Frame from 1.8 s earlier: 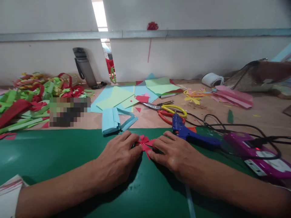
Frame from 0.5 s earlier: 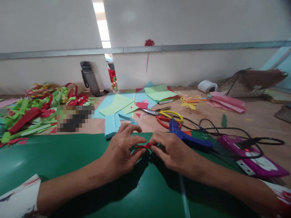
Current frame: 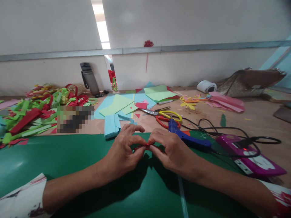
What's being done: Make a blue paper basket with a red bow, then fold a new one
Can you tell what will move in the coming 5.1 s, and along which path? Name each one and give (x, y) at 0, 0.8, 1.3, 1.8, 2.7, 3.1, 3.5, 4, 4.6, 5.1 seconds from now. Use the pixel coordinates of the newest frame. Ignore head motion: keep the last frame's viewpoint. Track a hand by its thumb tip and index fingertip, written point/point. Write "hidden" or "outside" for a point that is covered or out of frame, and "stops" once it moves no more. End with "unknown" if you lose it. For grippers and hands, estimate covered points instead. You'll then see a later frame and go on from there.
red paper bow: (147, 146) (148, 147) (145, 147) (140, 150) (139, 150) (138, 151) (139, 152) (142, 152) stops
left hand: (144, 144)/(149, 148) (143, 145)/(148, 148) (140, 154)/(143, 148) (132, 158)/(139, 162) (135, 176)/(137, 167) (130, 150)/(135, 151) (131, 140)/(133, 149) (132, 148)/(134, 152) (131, 146)/(134, 149) (133, 146)/(136, 149)
right hand: (151, 146)/(151, 149) (153, 147)/(151, 150) (151, 148)/(150, 154) (155, 151)/(152, 158) (146, 138)/(143, 141) (142, 146)/(140, 142) (142, 145)/(142, 143) (145, 140)/(143, 142) (148, 143)/(146, 146) (146, 145)/(147, 149)

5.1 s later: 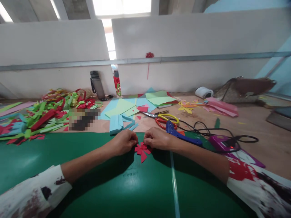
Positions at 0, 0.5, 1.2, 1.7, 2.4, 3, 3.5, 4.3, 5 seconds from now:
red paper bow: (142, 150) (141, 149) (141, 137) (142, 140) (142, 143) (141, 144) (140, 144) (139, 144) (137, 144)
left hand: (134, 142)/(137, 146) (133, 143)/(137, 146) (143, 133)/(144, 137) (144, 137)/(146, 141) (145, 140)/(146, 144) (145, 139)/(147, 144) (143, 140)/(146, 145) (143, 139)/(145, 144) (142, 141)/(144, 144)
right hand: (146, 142)/(146, 146) (147, 148)/(148, 148) (146, 136)/(149, 138) (145, 136)/(140, 130) (147, 139)/(144, 140) (145, 137)/(143, 140) (144, 136)/(142, 140) (146, 139)/(143, 139) (145, 141)/(141, 139)

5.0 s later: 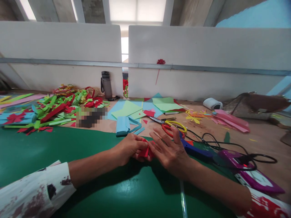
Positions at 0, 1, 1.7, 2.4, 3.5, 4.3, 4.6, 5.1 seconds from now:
red paper bow: (145, 150) (150, 152) stops
left hand: (151, 147)/(151, 150) (157, 148)/(152, 150) (155, 151)/(153, 154) (157, 153)/(154, 156) (153, 152)/(151, 153) (156, 154)/(153, 154) (156, 153)/(152, 153) (155, 153)/(151, 152)
right hand: (153, 147)/(149, 144) (153, 147)/(151, 149) (157, 150)/(154, 153) (156, 153)/(154, 155) (152, 138)/(154, 150) (155, 151)/(155, 154) stops

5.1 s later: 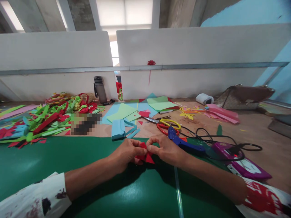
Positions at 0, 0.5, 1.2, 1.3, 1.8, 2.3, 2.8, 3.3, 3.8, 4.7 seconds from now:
red paper bow: (146, 153) (147, 151) (146, 147) (146, 148) (147, 148) (143, 141) (143, 140) (146, 141) (146, 146) (144, 143)
left hand: (149, 153)/(145, 153) (149, 151)/(146, 150) (151, 147)/(148, 148) (152, 147)/(147, 149) (151, 146)/(147, 149) (142, 140)/(141, 139) (142, 138)/(142, 139) (146, 139)/(145, 141) (151, 144)/(148, 146) (147, 142)/(145, 144)
right hand: (150, 148)/(150, 153) (151, 127)/(149, 135) (147, 146)/(144, 131) (148, 146)/(144, 132) (149, 147)/(146, 131) (152, 129)/(153, 126) (152, 128)/(160, 139) (148, 131)/(150, 138) (144, 143)/(149, 145) (144, 137)/(149, 144)

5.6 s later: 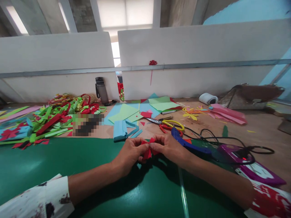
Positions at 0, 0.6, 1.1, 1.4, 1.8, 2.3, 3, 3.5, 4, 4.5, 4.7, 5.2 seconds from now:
red paper bow: (148, 148) (148, 146) (147, 147) (148, 148) (148, 148) (143, 141) (144, 141) (147, 140) (147, 140) (149, 143) (149, 144) (149, 141)
left hand: (153, 145)/(150, 149) (150, 144)/(147, 146) (151, 145)/(148, 148) (152, 145)/(149, 148) (150, 145)/(147, 147) (144, 138)/(141, 141) (144, 136)/(146, 141) (144, 132)/(147, 142) (147, 136)/(145, 143) (150, 144)/(148, 146) (150, 142)/(148, 148) (118, 118)/(118, 117)
right hand: (148, 146)/(151, 149) (153, 139)/(153, 141) (152, 141)/(150, 146) (153, 143)/(151, 147) (154, 144)/(152, 148) (158, 134)/(160, 142) (155, 136)/(160, 143) (152, 142)/(155, 148) (153, 142)/(156, 148) (148, 142)/(150, 141) (152, 142)/(151, 140) (153, 136)/(149, 128)

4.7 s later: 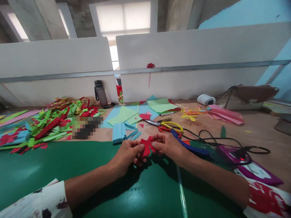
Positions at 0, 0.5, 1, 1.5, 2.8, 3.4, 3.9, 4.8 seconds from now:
blue paper basket: (119, 133) (119, 133) (119, 133) (120, 142) (133, 152) (134, 154) (134, 154) (133, 157)
left hand: (148, 145)/(147, 150) (117, 120)/(117, 120) (122, 122)/(122, 121) (118, 128)/(117, 128) (123, 153)/(117, 134) (128, 149)/(128, 141) (129, 151)/(129, 143) (126, 148)/(128, 145)
right hand: (150, 144)/(150, 142) (152, 138)/(148, 130) (134, 140)/(136, 133) (129, 153)/(129, 137) (143, 152)/(144, 124) (143, 146)/(139, 138) (142, 150)/(137, 145) (143, 153)/(137, 150)

